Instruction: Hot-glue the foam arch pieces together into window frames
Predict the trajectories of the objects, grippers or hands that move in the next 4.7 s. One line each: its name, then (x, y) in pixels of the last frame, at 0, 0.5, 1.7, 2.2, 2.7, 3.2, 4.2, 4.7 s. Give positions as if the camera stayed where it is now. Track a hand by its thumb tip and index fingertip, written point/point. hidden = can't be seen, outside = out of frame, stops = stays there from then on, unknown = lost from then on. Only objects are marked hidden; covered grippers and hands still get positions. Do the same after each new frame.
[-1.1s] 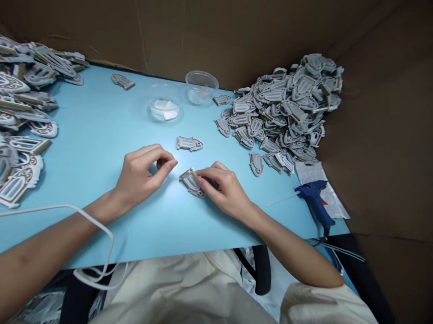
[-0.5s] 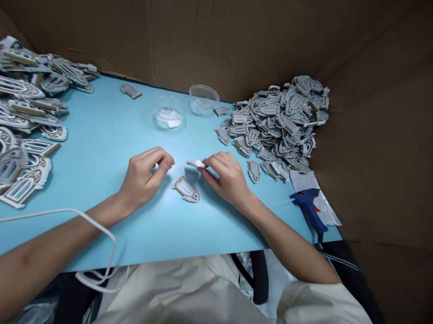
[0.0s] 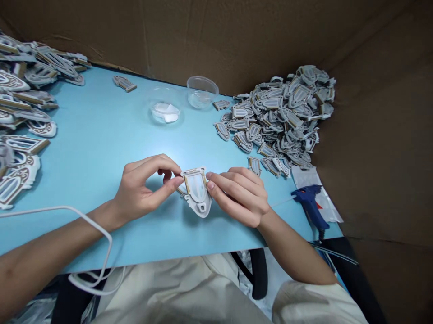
white foam arch piece with brown edges: (197, 191) (198, 194) (194, 198) (197, 199) (191, 199) (193, 199) (199, 202) (192, 203)
left hand: (182, 177)/(183, 177) (182, 178)/(187, 179) (177, 179)/(179, 189) (168, 150)/(161, 161) (186, 178)/(184, 186) (173, 166)/(173, 177) (180, 184)/(189, 194) (183, 184)/(180, 193)
right hand: (212, 187)/(208, 191) (211, 188)/(208, 192) (205, 191)/(204, 197) (208, 191)/(206, 199) (202, 192)/(203, 199) (205, 192)/(204, 197) (208, 191)/(208, 198) (201, 194)/(203, 199)

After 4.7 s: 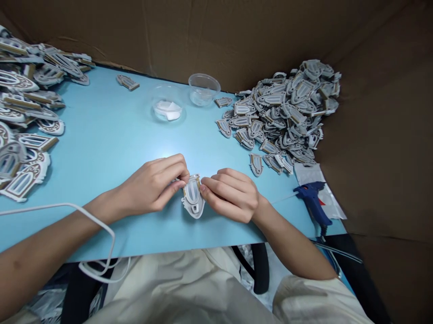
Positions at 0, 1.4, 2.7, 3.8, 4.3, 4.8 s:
white foam arch piece with brown edges: (193, 196) (196, 190) (190, 173) (195, 171) (199, 174) (199, 174)
left hand: (185, 178)/(182, 188) (186, 162)/(179, 172) (184, 183)/(186, 170) (181, 176)/(192, 148) (184, 180)/(193, 153) (185, 177)/(194, 156)
right hand: (202, 189)/(204, 194) (207, 180)/(206, 186) (194, 184)/(194, 176) (192, 182)/(187, 159) (260, 125)/(251, 123) (258, 117)/(253, 123)

